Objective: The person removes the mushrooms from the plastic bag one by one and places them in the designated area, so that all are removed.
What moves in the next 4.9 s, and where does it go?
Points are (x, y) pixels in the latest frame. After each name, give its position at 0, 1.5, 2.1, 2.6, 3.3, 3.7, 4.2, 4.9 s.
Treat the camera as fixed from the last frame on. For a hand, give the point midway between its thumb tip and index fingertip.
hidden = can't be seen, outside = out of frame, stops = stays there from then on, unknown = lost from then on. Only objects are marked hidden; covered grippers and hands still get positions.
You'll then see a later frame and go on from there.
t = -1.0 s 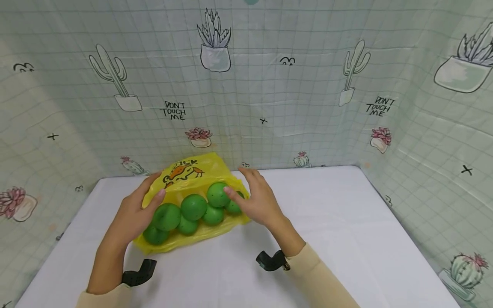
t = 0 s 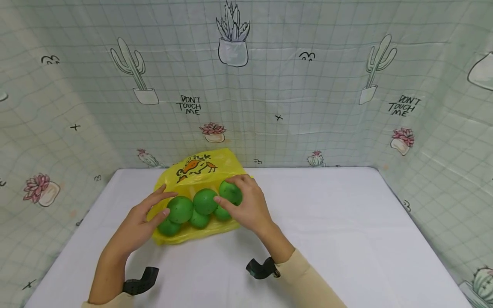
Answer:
green-capped toy mushroom: (230, 191) (230, 190) (231, 189) (232, 188) (236, 188) (242, 182) (264, 167) (273, 170)
left hand: (177, 202) (170, 192) stops
right hand: (223, 189) (231, 188) (234, 188) (236, 186) (240, 185) (247, 180) (269, 166) (279, 169)

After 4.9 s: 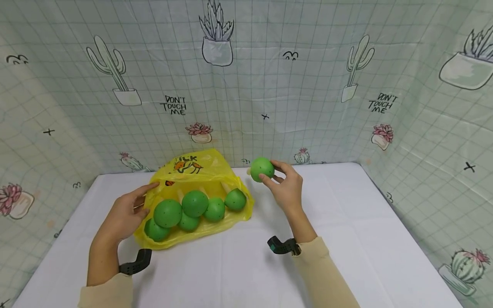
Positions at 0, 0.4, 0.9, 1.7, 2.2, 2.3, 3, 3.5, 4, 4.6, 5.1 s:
green-capped toy mushroom: (261, 169) (263, 175) (263, 183) (265, 191) (266, 191) (267, 191) (269, 195) (271, 195) (273, 195) (268, 194) (268, 194)
right hand: (267, 168) (267, 173) (267, 182) (270, 189) (270, 191) (270, 192) (271, 189) (272, 185) (274, 183) (270, 178) (257, 177)

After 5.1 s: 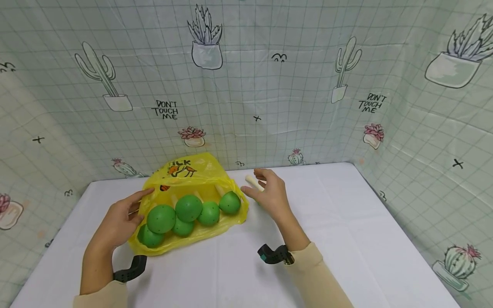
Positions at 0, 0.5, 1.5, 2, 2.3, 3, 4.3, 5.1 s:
green-capped toy mushroom: (189, 208) (189, 208) (189, 208) (188, 207) (189, 207) (189, 207) (189, 202) (197, 195)
right hand: (251, 179) (233, 184) (200, 198) (194, 201) (192, 201) (191, 203) (194, 198) (202, 192)

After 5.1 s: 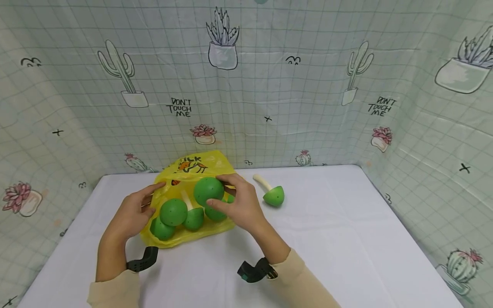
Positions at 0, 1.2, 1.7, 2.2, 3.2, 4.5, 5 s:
green-capped toy mushroom: (209, 192) (254, 168) (270, 166) (281, 166) (287, 172) (293, 184) (293, 186)
right hand: (214, 188) (261, 167) (276, 165) (286, 165) (292, 171) (300, 185) (299, 186)

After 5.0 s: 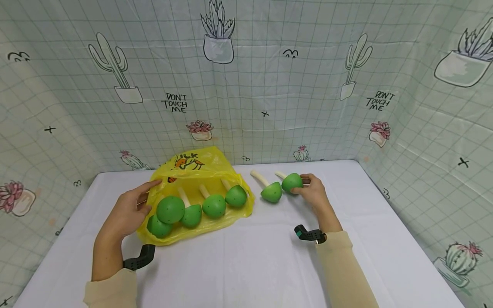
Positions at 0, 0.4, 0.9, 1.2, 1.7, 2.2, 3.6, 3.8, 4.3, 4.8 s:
green-capped toy mushroom: (291, 182) (291, 184) (291, 187) (292, 193) stops
right hand: (297, 182) (297, 181) (297, 179) (296, 178) (295, 174) (280, 171) (218, 186) (211, 188) (189, 195) (180, 201)

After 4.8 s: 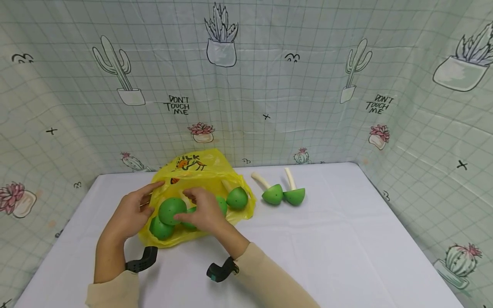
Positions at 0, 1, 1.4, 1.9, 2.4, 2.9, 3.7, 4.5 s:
green-capped toy mushroom: (173, 210) (172, 211) (173, 211) (173, 210) (177, 208) (182, 205) (214, 192) (258, 173)
right hand: (182, 202) (177, 207) (177, 206) (178, 206) (181, 203) (187, 201) (221, 190) (266, 172)

